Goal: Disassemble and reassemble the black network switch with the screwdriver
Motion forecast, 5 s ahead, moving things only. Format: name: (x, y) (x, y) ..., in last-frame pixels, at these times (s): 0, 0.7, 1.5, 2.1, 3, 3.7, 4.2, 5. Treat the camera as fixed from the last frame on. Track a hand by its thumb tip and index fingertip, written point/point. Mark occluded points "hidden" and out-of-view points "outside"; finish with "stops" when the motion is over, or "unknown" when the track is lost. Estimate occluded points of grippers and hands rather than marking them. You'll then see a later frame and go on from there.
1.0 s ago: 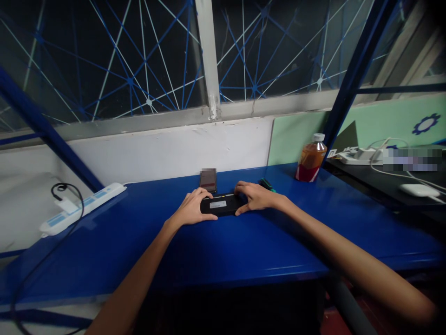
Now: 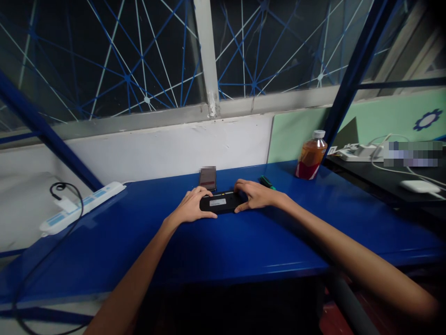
left hand: (216, 216)/(213, 197) (217, 215)/(212, 199) (217, 215)/(213, 198) (216, 215)/(212, 199) (216, 214)/(213, 198) (215, 210)/(213, 197) (213, 203)/(214, 196) (212, 197)/(213, 195)
right hand: (237, 213)/(236, 195) (235, 213)/(234, 194) (234, 214)/(235, 196) (234, 215)/(235, 195) (234, 215)/(236, 195) (234, 212)/(235, 194) (232, 203)/(233, 194) (230, 195)/(232, 194)

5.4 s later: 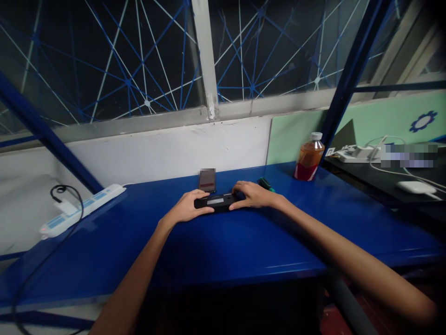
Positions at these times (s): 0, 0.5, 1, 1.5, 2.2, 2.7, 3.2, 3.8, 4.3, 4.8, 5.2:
left hand: (212, 210)/(212, 195) (213, 212)/(213, 198) (213, 218)/(213, 198) stops
right hand: (232, 209)/(233, 196) (232, 211)/(233, 197) (232, 217)/(233, 197) stops

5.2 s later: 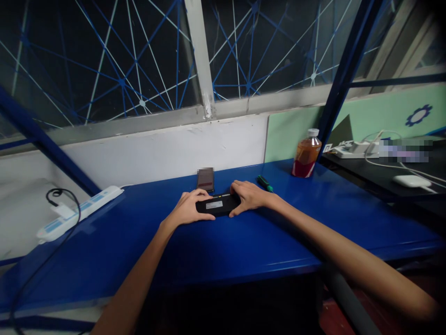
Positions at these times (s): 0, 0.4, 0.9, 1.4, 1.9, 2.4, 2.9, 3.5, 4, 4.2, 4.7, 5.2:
green and black screwdriver: (264, 183) (264, 183) (264, 183) (264, 183) (264, 183) (264, 183) (261, 178) (246, 150) (243, 153) (243, 156) (244, 157) (241, 162)
left hand: (214, 218)/(214, 199) (214, 217)/(214, 200) (215, 217)/(215, 200) (215, 215)/(214, 199) (215, 217)/(215, 193) (212, 217)/(213, 191) (232, 217)/(232, 192) (234, 216)/(235, 191) (234, 216)/(234, 191) (233, 216)/(234, 191) (237, 203)/(236, 193) (236, 202)/(234, 197)
right hand: (231, 218)/(234, 196) (232, 218)/(234, 197) (231, 218)/(233, 197) (229, 215)/(230, 194) (231, 217)/(225, 186) (255, 179)/(264, 173) (254, 179)/(257, 178) (252, 164)/(255, 161) (249, 168)/(251, 163) (247, 170)/(249, 165) (250, 161)/(253, 159) (245, 159)/(250, 162)

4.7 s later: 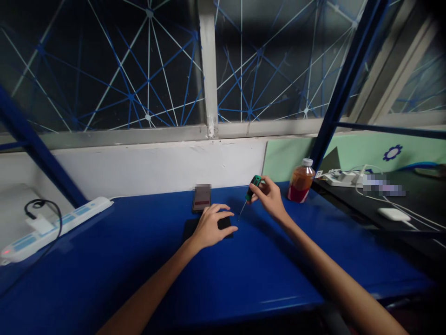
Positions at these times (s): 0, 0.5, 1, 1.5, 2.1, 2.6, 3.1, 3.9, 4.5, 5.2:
black network switch: (210, 228) (209, 228) (209, 227) (210, 229) (210, 227) (210, 230) (210, 229) (209, 228) (212, 216) (212, 217)
green and black screwdriver: (252, 189) (248, 192) (249, 190) (254, 190) (253, 189) (255, 197) (254, 197) (262, 193) stops
left hand: (236, 227)/(236, 216) (235, 226)/(233, 220) (234, 225)/(232, 222) (234, 223)/(233, 220) (234, 222)/(233, 221) (233, 222)/(232, 222) (233, 221)/(232, 221) (236, 238)/(233, 212) (229, 225)/(227, 201) (230, 225)/(228, 202)
right hand: (252, 186)/(254, 183) (247, 184)/(251, 186) (249, 184)/(252, 185) (252, 184)/(255, 186) (250, 186)/(253, 187) (250, 187)/(252, 186) (250, 188)/(252, 185) (258, 183)/(260, 183) stops

